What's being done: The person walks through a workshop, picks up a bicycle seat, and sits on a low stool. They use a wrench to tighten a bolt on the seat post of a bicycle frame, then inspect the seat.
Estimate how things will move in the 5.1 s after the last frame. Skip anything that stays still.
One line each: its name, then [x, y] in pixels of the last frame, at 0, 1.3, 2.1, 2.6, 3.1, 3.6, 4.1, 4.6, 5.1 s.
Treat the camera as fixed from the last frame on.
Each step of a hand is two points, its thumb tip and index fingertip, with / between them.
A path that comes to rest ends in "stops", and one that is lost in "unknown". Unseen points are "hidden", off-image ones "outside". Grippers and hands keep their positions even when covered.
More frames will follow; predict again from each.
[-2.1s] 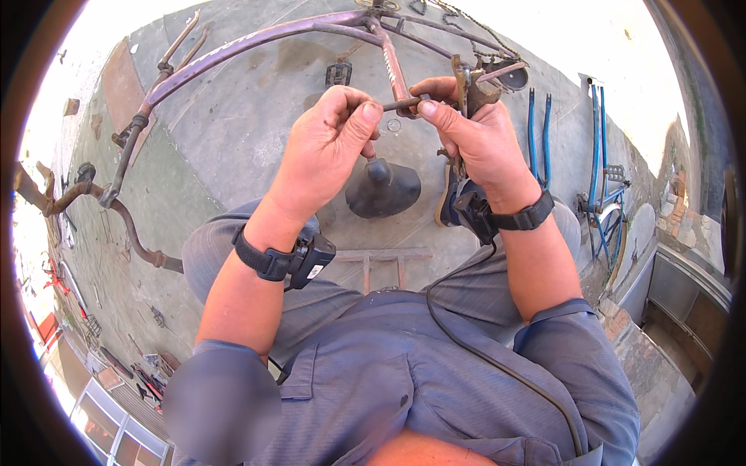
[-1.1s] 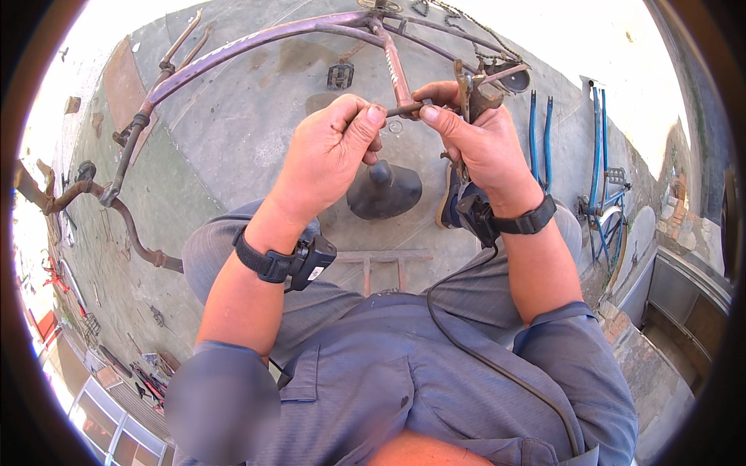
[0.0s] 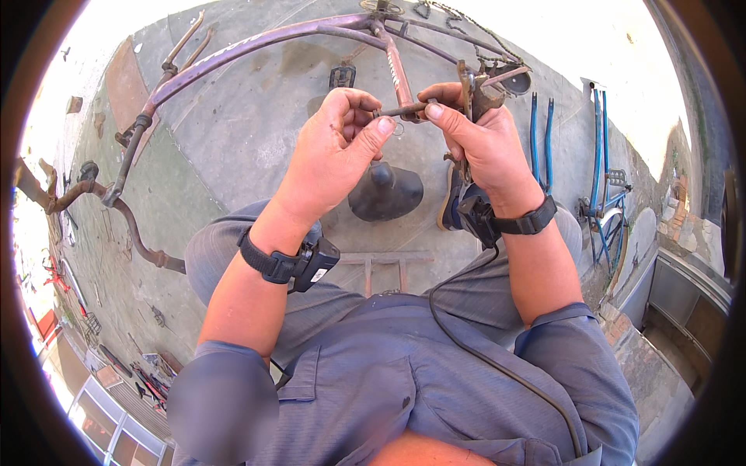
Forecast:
long dark bolt: [402, 111] [400, 117] [377, 96] [382, 113] [407, 103] [419, 98] [433, 88] [436, 84] [428, 90]
bunch of metal wrenches: [469, 120] [464, 121] [482, 114] [503, 122] [523, 116] [521, 106] [496, 112] [495, 102] [458, 96]
small dark nut: [431, 103] [430, 107] [454, 83] [469, 80] [485, 77] [499, 74] hidden hidden hidden
left hand: [383, 109]/[380, 124] [379, 110]/[381, 133] [354, 100]/[360, 108] [370, 106]/[365, 95] [394, 102]/[388, 87] [405, 95]/[407, 79] [412, 84]/[415, 69] [411, 87]/[413, 71] [418, 96]/[417, 82]
right hand: [430, 108]/[423, 100] [430, 109]/[422, 104] [459, 86]/[445, 79] [490, 93]/[476, 82] [515, 86]/[497, 72] [510, 79]/[492, 69] [481, 90]/[463, 86] [469, 86]/[464, 83] [448, 103]/[450, 91]

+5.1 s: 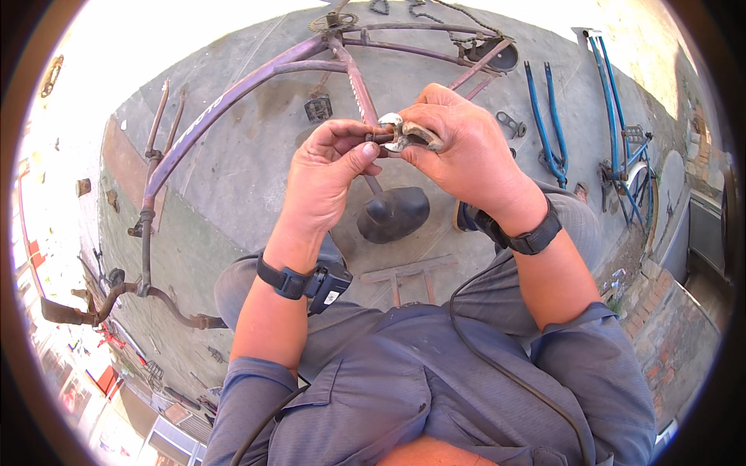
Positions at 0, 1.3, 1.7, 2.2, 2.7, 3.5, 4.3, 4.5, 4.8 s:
long dark bolt: [379, 136] [377, 129] [362, 116] [380, 130] [386, 136] stops
bunch of metal wrenches: [413, 135] [410, 138] [439, 107] [474, 90] [489, 87] [483, 82] stops
thin metal washer: hidden hidden hidden [441, 103] [454, 94] stops
left hand: [371, 146]/[368, 127] [350, 120]/[356, 117] [343, 105]/[340, 101] [376, 121]/[368, 116] [384, 129]/[378, 120] [383, 137]/[385, 129] stops
right hand: [403, 147]/[402, 133] [405, 147]/[406, 133] [414, 130]/[428, 109] [438, 115]/[451, 98] [453, 110]/[466, 92] [455, 108]/[469, 90] [458, 106]/[469, 99] stops

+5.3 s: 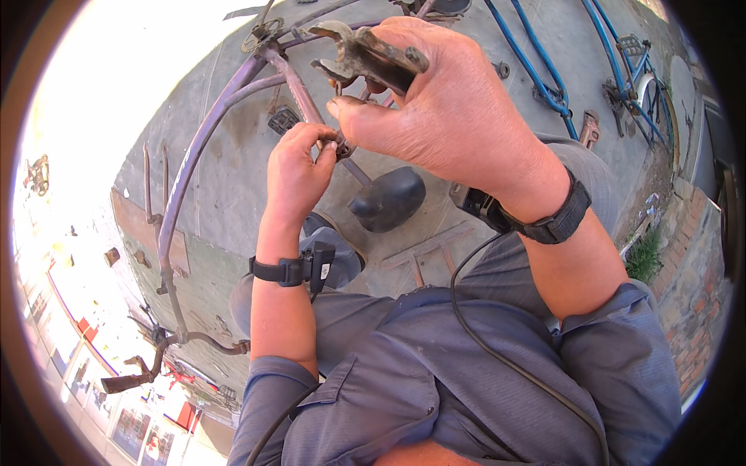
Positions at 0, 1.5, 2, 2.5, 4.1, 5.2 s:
bunch of metal wrenches: [369, 57] [373, 58] [378, 97] [392, 179] [421, 199] [413, 201]
small dark nut: hidden hidden hidden hidden [383, 173] [367, 198]
thin metal washer: [338, 90] [340, 91] [340, 128] [336, 192] [348, 196] [364, 200]
left hand: [330, 146]/[330, 138] [330, 142]/[326, 136] [308, 144]/[305, 128] [344, 203]/[340, 172] [345, 203]/[342, 191] [357, 207]/[351, 198]
right hand: [353, 105]/[371, 85] [352, 109]/[363, 84] [345, 145]/[350, 137] [343, 197]/[347, 185] [390, 159]/[391, 175] [370, 193]/[363, 182]

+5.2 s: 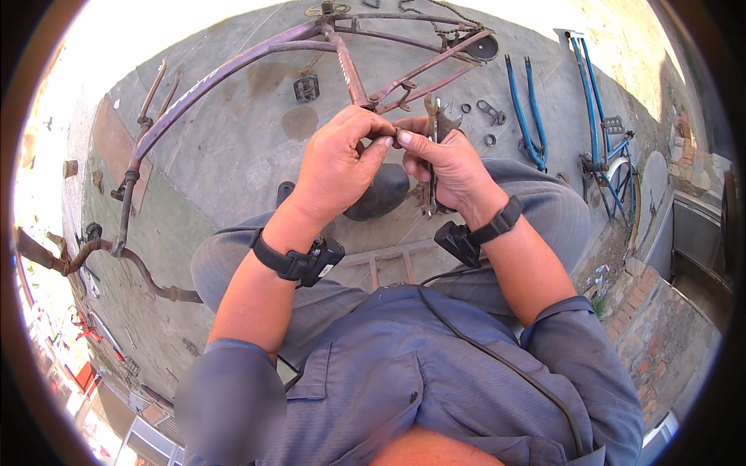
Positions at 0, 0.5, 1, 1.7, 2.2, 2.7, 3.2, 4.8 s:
bunch of metal wrenches: [432, 155] [431, 154] [429, 155] [396, 149] [390, 148] [386, 148] [383, 152] [375, 156]
small dark nut: [396, 139] [396, 139] [393, 134] [371, 126] stops
thin metal washer: [393, 140] [394, 139] [393, 141] [369, 126] hidden hidden hidden hidden
left hand: [386, 142]/[386, 131] [385, 140]/[387, 131] [373, 129]/[370, 116] [342, 119]/[341, 97] [353, 126]/[364, 96] stops
right hand: [402, 133]/[393, 130] [401, 134]/[392, 131] [397, 138]/[393, 134] [377, 127]/[379, 127] [371, 123]/[372, 121] stops

